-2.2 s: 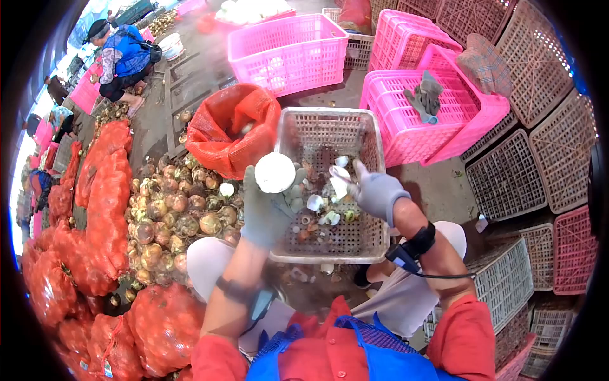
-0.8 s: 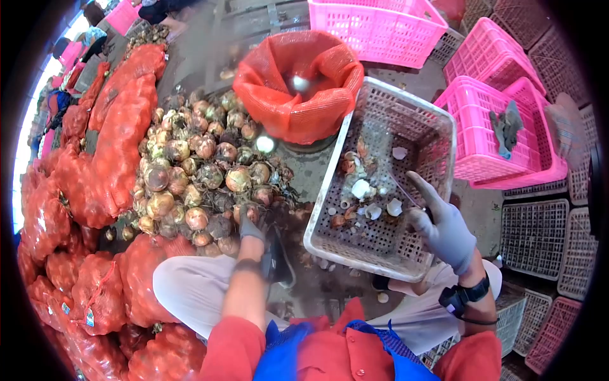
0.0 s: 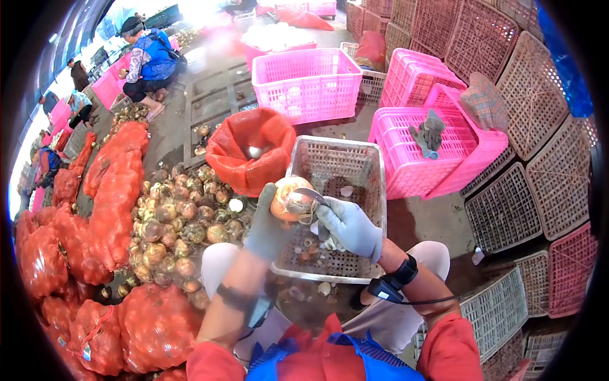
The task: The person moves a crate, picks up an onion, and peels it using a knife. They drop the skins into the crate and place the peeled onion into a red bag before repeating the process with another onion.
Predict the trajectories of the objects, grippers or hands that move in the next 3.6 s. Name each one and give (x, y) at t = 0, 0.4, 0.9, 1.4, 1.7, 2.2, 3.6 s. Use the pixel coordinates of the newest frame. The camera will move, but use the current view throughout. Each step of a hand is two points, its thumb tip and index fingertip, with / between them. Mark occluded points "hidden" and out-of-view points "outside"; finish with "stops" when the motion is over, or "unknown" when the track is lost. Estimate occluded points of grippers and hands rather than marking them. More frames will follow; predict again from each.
curved peeling knife: (317, 198) (317, 209) (313, 231) (326, 194) (328, 176) (339, 194) (337, 221)
yellowish onion: (291, 198) (296, 198) (290, 191) (305, 195) (306, 186) (310, 198) (316, 206)
left hand: (266, 179)/(299, 176) (278, 183)/(299, 177) (296, 187)/(283, 168) (306, 189)/(296, 172) (278, 180)/(296, 171) (315, 209)/(297, 169) (321, 214)/(319, 187)
right hand: (319, 207)/(312, 206) (316, 213)/(309, 213) (309, 215)/(305, 230) (319, 195)/(312, 191) (323, 187)/(317, 190) (328, 199)/(331, 191) (340, 218)/(340, 212)

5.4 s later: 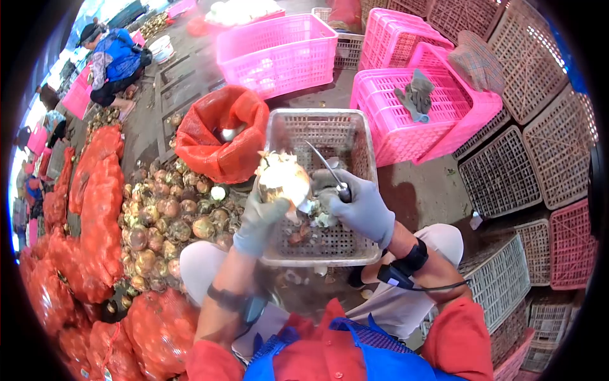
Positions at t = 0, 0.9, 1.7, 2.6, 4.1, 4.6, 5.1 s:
curved peeling knife: (332, 173) (285, 188) (294, 166) hidden (311, 175) (322, 163) (263, 168)
yellowish onion: (283, 183) (277, 177) (283, 190) (272, 179) (286, 186) (249, 177) (263, 186)
left hand: (290, 198)/(288, 173) (253, 186)/(275, 163) (273, 206)/(284, 174) (253, 174)/(277, 164) (283, 198)/(279, 160) (221, 181)/(255, 159) (249, 182)/(274, 159)
right hand: (322, 197)/(316, 183) (303, 201)/(303, 155) (313, 192)/(303, 164) (298, 186)/(305, 147) (301, 196)/(303, 180) (323, 172)/(329, 155) (286, 188)/(275, 154)

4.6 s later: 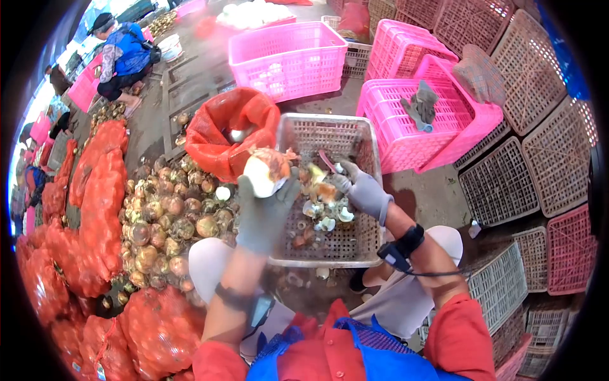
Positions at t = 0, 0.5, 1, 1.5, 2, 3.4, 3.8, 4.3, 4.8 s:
curved peeling knife: (333, 166) (281, 165) (337, 141) (342, 149) (346, 158) hidden (315, 206) (322, 205) (323, 208)
yellowish onion: (265, 174) (280, 183) (286, 191) (288, 193) (294, 178) (297, 189) (294, 189) (301, 188) (306, 201)
left hand: (239, 176)/(271, 158) (267, 178)/(291, 158) (280, 205)/(289, 164) (291, 211)/(287, 160) (288, 192)/(285, 155) (298, 208)/(300, 169) (291, 208)/(290, 163) (307, 209)/(291, 160) (315, 218)/(303, 175)
right hand: (335, 174)/(340, 159) (302, 186)/(294, 153) (344, 161)/(341, 136) (340, 175)/(324, 156) (325, 173)/(320, 175) (333, 189)/(334, 143) (325, 205)/(323, 155) (330, 210)/(327, 158) (347, 176)/(349, 136)

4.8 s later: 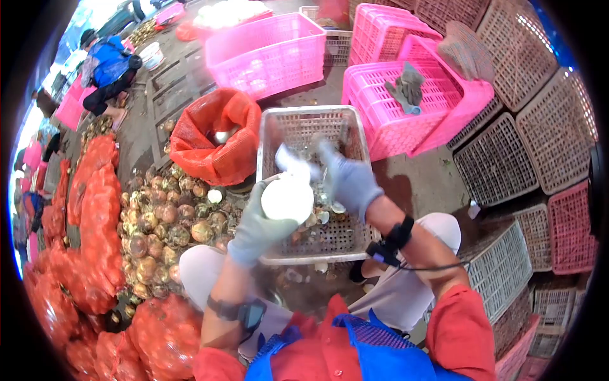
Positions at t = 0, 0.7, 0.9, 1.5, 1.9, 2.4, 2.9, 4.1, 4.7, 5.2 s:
grey plastic crate: (314, 184) (314, 184) (314, 184) (314, 184) (314, 184) (314, 184) (314, 184) (314, 184) (307, 185) (295, 180)
curved peeling knife: (305, 205) (307, 208) (299, 210) (314, 166) (304, 160) (249, 110) (266, 199) (348, 178) (342, 166) (347, 167)
yellowish onion: (287, 200) (260, 183) (274, 184) (281, 186) (257, 189) (236, 189) (283, 192) (277, 187) (207, 114) (224, 136)
white onion piece: hidden hidden hidden hidden (308, 192) (237, 99) (208, 136) stops
left hand: (297, 217)/(282, 174) (281, 201)/(237, 154) (268, 201)/(265, 164) (293, 207)/(267, 159) (230, 192)/(257, 165) (194, 189)/(219, 180) (232, 185)/(270, 178) (256, 220)/(261, 171) (187, 132)/(202, 125) (220, 235)/(224, 236)
right hand: (330, 169)/(328, 127) (315, 224)/(299, 219) (303, 223)/(289, 221) (301, 176)/(295, 168) (298, 182)/(286, 193) (233, 127)/(239, 125) (276, 224)/(252, 170) (330, 185)/(315, 184) (339, 184)/(336, 171) (341, 186)/(332, 166)

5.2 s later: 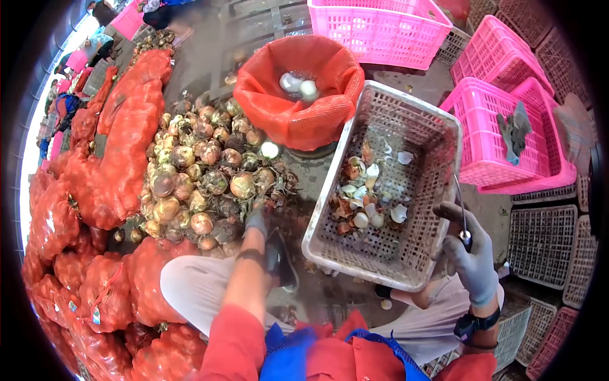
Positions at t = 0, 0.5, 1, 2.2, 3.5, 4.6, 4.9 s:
curved peeling knife: (463, 219) (449, 206) hidden (387, 240) (430, 230) (414, 236) (415, 246)
reddish-brown onion: hidden (286, 199) (282, 186) (358, 220) (385, 232) (365, 225) (375, 244)
left hand: (262, 196)/(265, 198) (277, 192)/(280, 197) (249, 175)/(292, 172) (321, 199)/(359, 169) (377, 241)/(394, 194) (347, 245)/(369, 202) (374, 260)/(394, 210)
right hand: (449, 239)/(446, 205) (436, 218)/(433, 187) (408, 248)/(419, 195) (388, 255)/(369, 262) (414, 235)/(405, 208) (408, 233)/(397, 222) (424, 262)/(426, 248)

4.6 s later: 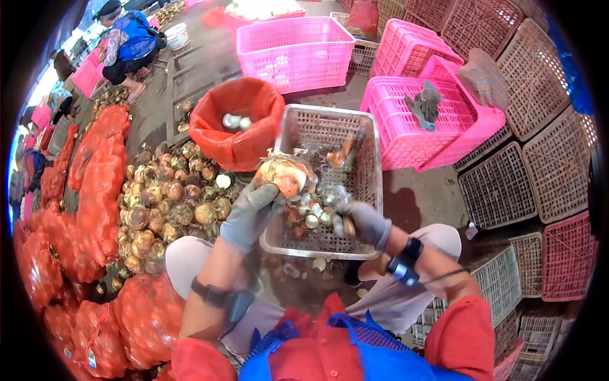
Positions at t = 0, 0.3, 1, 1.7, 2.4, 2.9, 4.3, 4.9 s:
curved peeling knife: (343, 200) (323, 183) (337, 208) (354, 176) (313, 198) (303, 181) (278, 142) (291, 174)
reddish-brown onion: (284, 178) (291, 184) (304, 201) (301, 185) (307, 187) (288, 183) (278, 167) (284, 179)
left hand: (272, 188)/(285, 167) (287, 187)/(301, 165) (307, 216)/(308, 177) (309, 207)/(303, 165) (280, 198)/(314, 171) (297, 199)/(296, 165) (248, 162)/(280, 150) (286, 179)/(295, 159)
right hand: (335, 197)/(326, 194) (336, 194)/(332, 183) (338, 207)/(333, 200) (356, 201)/(345, 201) (311, 232)/(306, 235) (315, 202)/(316, 160) (301, 179)/(302, 142) (313, 190)/(310, 143)

